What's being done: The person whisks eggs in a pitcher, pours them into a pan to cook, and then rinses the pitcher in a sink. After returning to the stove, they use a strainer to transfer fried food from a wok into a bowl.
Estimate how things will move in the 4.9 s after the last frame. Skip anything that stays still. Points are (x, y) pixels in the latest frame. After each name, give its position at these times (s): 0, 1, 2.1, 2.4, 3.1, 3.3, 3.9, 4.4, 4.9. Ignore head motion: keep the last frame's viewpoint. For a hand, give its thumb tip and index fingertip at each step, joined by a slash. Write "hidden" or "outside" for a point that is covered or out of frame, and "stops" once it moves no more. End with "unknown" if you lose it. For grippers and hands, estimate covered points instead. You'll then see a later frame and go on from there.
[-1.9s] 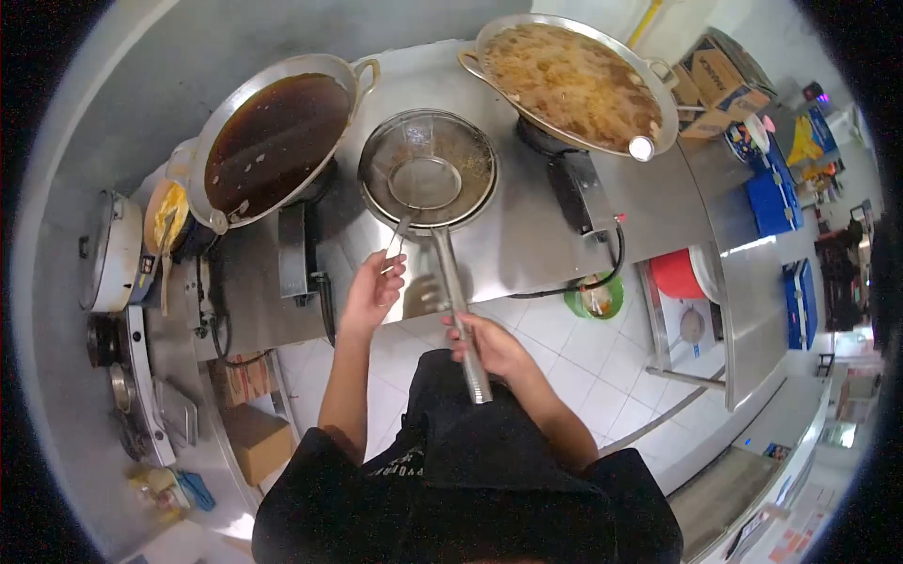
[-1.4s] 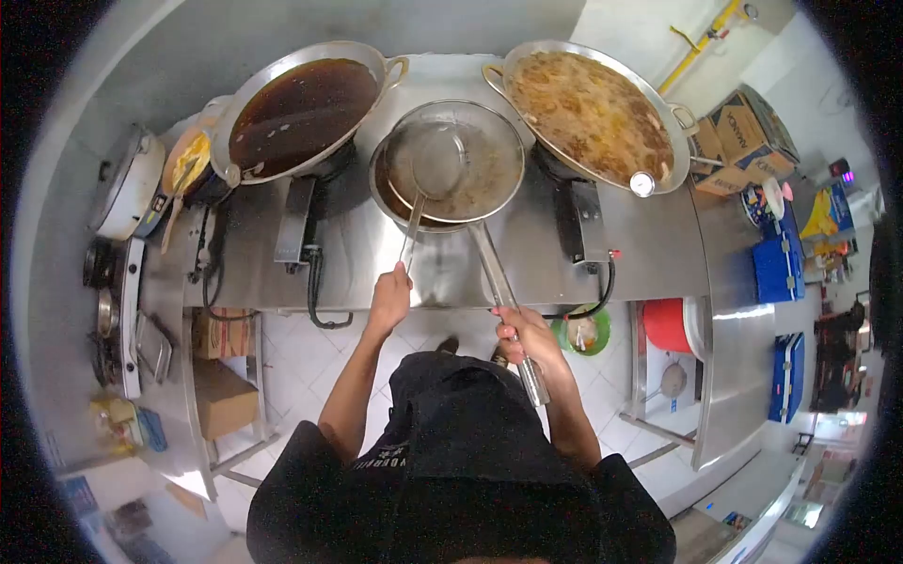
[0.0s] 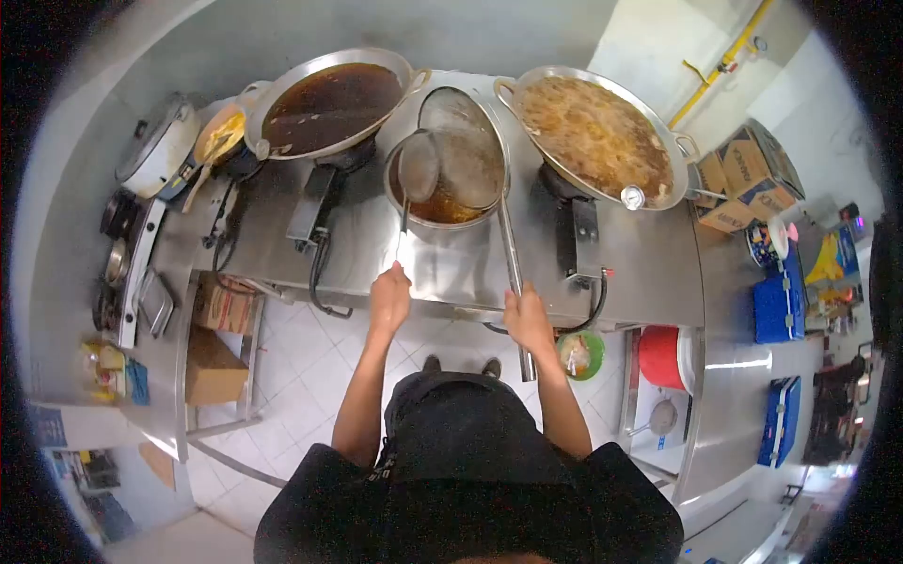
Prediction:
large mesh strainer with long steel handle: (474, 166) (461, 211) (602, 127) (656, 88) (647, 107) (652, 107) (657, 92) (646, 115) (656, 148)
small mesh skimmer with wire handle: (418, 173) (420, 204) (561, 63) (560, 40) (544, 88) (545, 87) (550, 82) (548, 80) (538, 86)
left hand: (400, 260)/(406, 279) (390, 287)/(403, 313) (508, 165)/(512, 213) (558, 97)/(541, 126) (558, 107)/(542, 116) (557, 113)/(543, 121) (546, 108)/(530, 123) (541, 120)/(535, 123) (549, 119)/(540, 122)
right hand: (511, 288)/(519, 288) (492, 305)/(482, 317) (683, 275)/(665, 286) (721, 206)/(715, 216) (717, 179)/(719, 193) (716, 181)/(720, 195) (707, 179)/(710, 187) (702, 195)/(705, 209) (697, 207)/(699, 220)

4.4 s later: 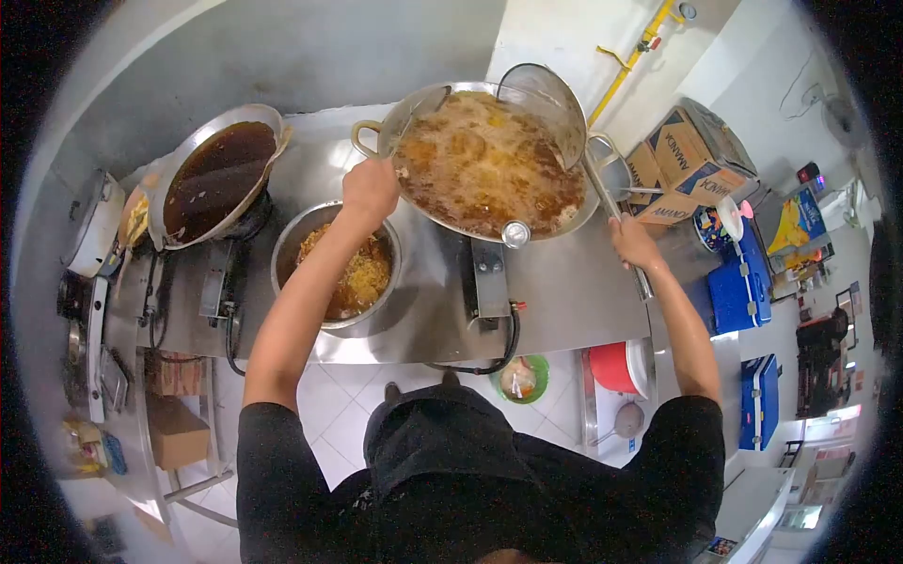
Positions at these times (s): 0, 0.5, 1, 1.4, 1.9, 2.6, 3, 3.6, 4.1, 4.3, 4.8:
large mesh strainer with long steel handle: (547, 121) (558, 161) (527, 175) (517, 169) (521, 159) (536, 151) (538, 153) (548, 152) stops
small mesh skimmer with wire handle: (426, 106) (411, 117) (421, 110) (447, 97) (466, 92) (493, 86) (527, 98) (523, 79) (528, 84) (547, 100) (566, 114)
large batch of golden fried pieces: (480, 159) (480, 159) (481, 163) (471, 159) (470, 158) (490, 144) (492, 143) (499, 138) (500, 143) (504, 147) (497, 143)
left hand: (385, 172)/(381, 175) (389, 171)/(384, 175) (409, 171)/(404, 171) (405, 156)/(398, 157) (411, 143)/(406, 146) (445, 112)/(443, 113) (478, 99)/(469, 101) (449, 80)/(435, 80) (472, 83)/(462, 86) (503, 87)/(497, 88) (513, 94)/(501, 91)
right hand: (612, 215)/(619, 229) (600, 236)/(604, 251) (574, 230)/(574, 241) (569, 224)/(560, 237) (565, 209)/(555, 219) (581, 202)/(559, 208) (573, 201)/(556, 206) (573, 207)/(568, 212) (583, 205)/(573, 207) (584, 208)/(573, 211) (573, 211)/(580, 219)

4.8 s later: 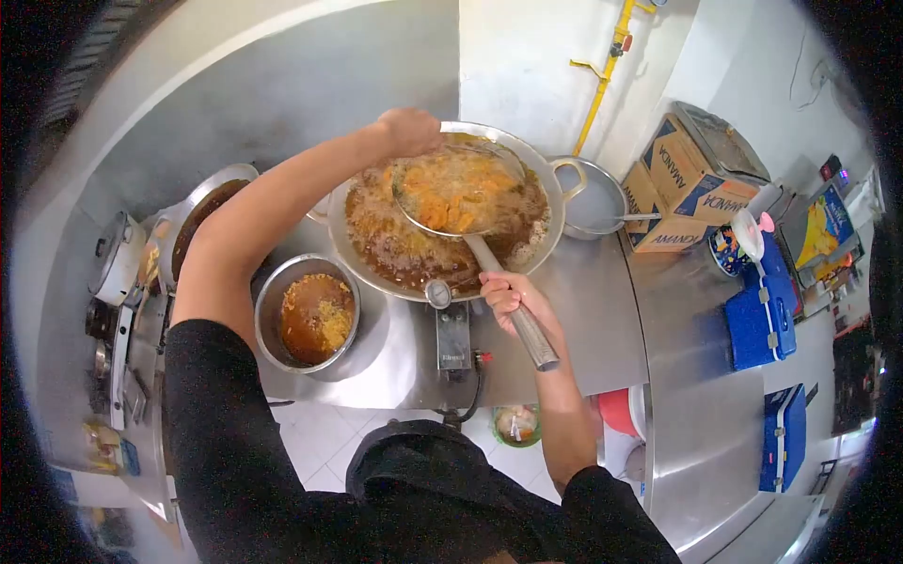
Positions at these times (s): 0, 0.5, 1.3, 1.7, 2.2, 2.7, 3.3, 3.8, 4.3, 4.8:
large mesh strainer with long steel handle: (460, 209) (459, 205) (462, 224) (457, 226) (456, 223) (457, 224) (454, 222) (452, 218) (432, 192) (394, 185)
small mesh skimmer with wire handle: (491, 152) (437, 118) (476, 155) (456, 164) (450, 139) (424, 152) (372, 157) (351, 178) (387, 233) (362, 235)
large batch of golden fried pieces: (456, 188) (451, 183) (458, 203) (450, 208) (448, 200) (449, 204) (446, 198) (442, 194) (420, 166) (382, 158)
left hand: (425, 144)/(413, 142) (363, 129)/(342, 140) (420, 161)/(402, 159) (355, 186)/(326, 187) (394, 145)/(383, 149) (348, 183)/(328, 187) (290, 211)/(273, 232) (306, 227)/(309, 250) (365, 262)/(379, 276) (380, 276)/(359, 283)
right hand: (492, 267)/(500, 276) (488, 278)/(490, 280) (486, 307)/(489, 309) (487, 308)/(486, 308) (484, 305)/(485, 306) (486, 305)/(487, 307) (484, 312)/(480, 308) (497, 327)/(484, 317) (490, 310)/(476, 301) (469, 308)/(447, 298)

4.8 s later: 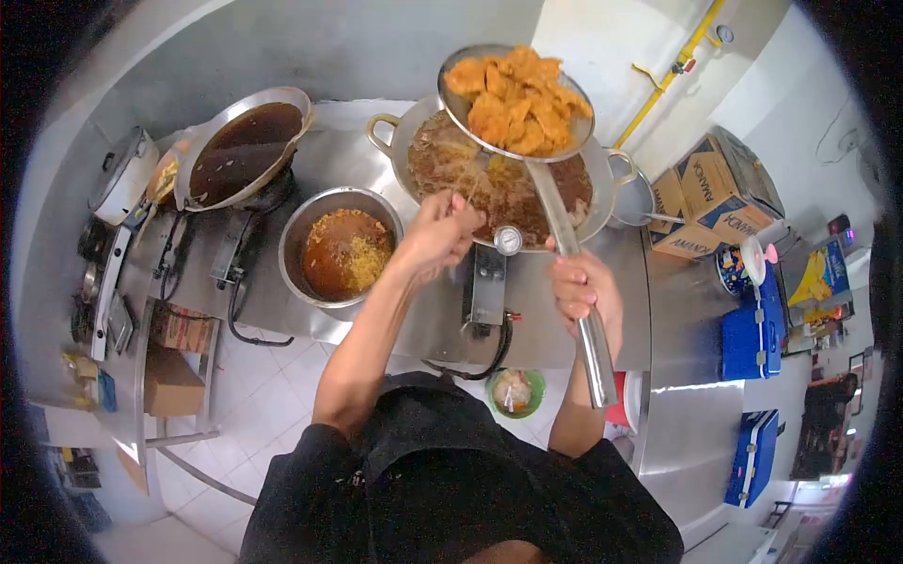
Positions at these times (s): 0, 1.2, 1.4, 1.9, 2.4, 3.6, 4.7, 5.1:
large mesh strainer with long steel handle: (522, 127) (514, 140) (526, 105) (521, 124) (514, 144) (520, 124) (513, 115) (510, 137)
small mesh skimmer with wire handle: (478, 165) (469, 178) (477, 145) (474, 161) (470, 177) (475, 160) (470, 155) (470, 177)
large batch of golden fried pieces: (516, 100) (507, 113) (519, 76) (515, 96) (508, 120) (513, 99) (505, 89) (502, 114)
left hand: (487, 208)/(464, 211) (475, 233)/(459, 229) (481, 207)/(467, 202) (479, 220)/(465, 218) (474, 232)/(460, 231) (482, 224)/(468, 224) (481, 221)/(465, 217) (479, 234)/(467, 230)
right hand: (568, 254)/(550, 241) (560, 275)/(545, 255) (571, 253)/(557, 232) (568, 265)/(551, 245) (562, 275)/(545, 255) (574, 274)/(559, 251) (574, 261)/(552, 241) (572, 274)/(551, 254)

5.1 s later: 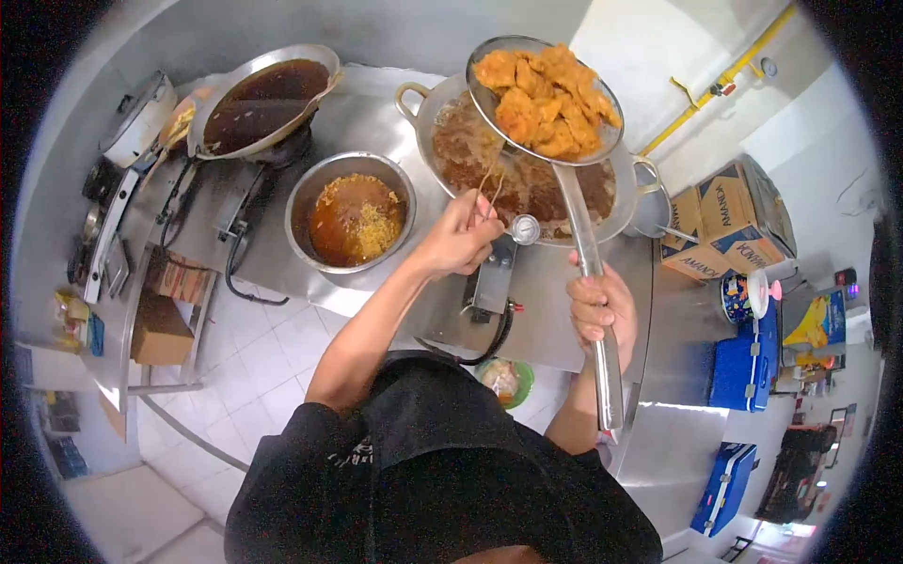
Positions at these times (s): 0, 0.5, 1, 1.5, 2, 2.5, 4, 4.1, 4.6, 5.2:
large mesh strainer with long steel handle: (550, 124) (555, 114) (561, 99) (557, 98) (563, 94) (498, 139) (354, 216) (355, 216) (356, 236) (345, 233)
small mesh skimmer with wire handle: (502, 158) (505, 145) (512, 133) (511, 132) (513, 132) (412, 189) (250, 261) (239, 268) (195, 249) (276, 222)
large batch of golden fried pieces: (546, 100) (550, 88) (555, 71) (553, 69) (557, 65) (493, 110) (356, 189) (357, 189) (360, 203) (348, 209)
left hand: (503, 217)/(491, 212) (506, 204)/(493, 201) (510, 202)/(495, 194) (508, 202)/(493, 195) (512, 202)/(497, 194) (415, 256)/(402, 249) (232, 316)/(229, 319) (216, 313)/(215, 319) (177, 313)/(182, 323) (265, 312)/(289, 327)
right hand: (592, 273)/(574, 249) (594, 266)/(578, 243) (605, 260)/(590, 231) (600, 258)/(586, 230) (603, 262)/(580, 233) (510, 315)/(496, 285) (315, 334)/(315, 320) (316, 333)/(316, 319) (314, 340)/(314, 337) (317, 293)/(324, 293)

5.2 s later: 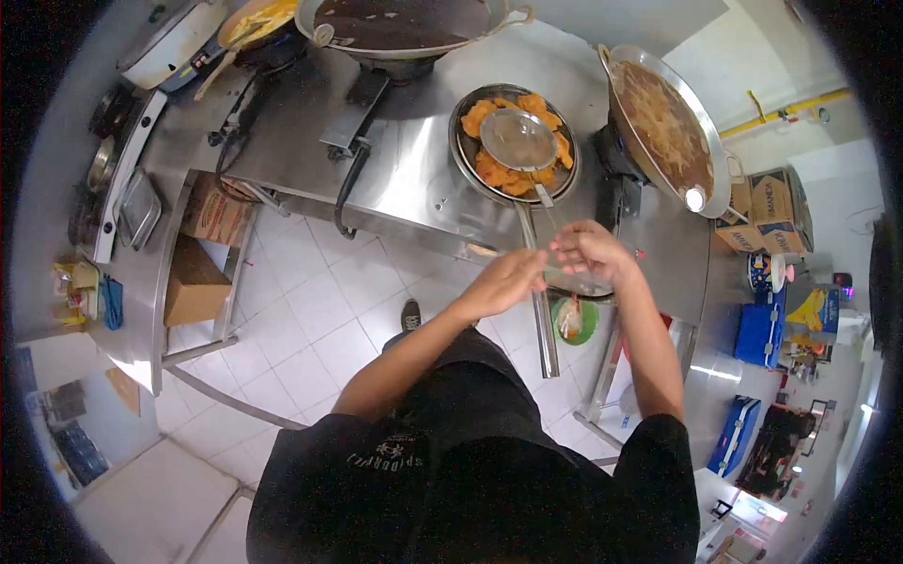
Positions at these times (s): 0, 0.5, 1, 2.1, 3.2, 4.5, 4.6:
small mesh skimmer with wire handle: (521, 145) (682, 103) (716, 149) (683, 118) (704, 145) (711, 118) (729, 108)
small portion of golden fried pieces: hidden hidden hidden (671, 98) (697, 133) (705, 106) (723, 98)
left hand: (533, 246)/(538, 264) (363, 332)/(365, 344) (453, 390)/(457, 396) (475, 381)/(474, 385) (431, 376)/(434, 381) (432, 376)/(431, 378) (428, 375)/(427, 376)
right hand: (565, 229)/(560, 229) (730, 211)/(729, 211) (746, 188)/(748, 185) (705, 158)/(709, 164) (727, 194)/(729, 203) (738, 183)/(741, 192) (751, 179)/(754, 189)

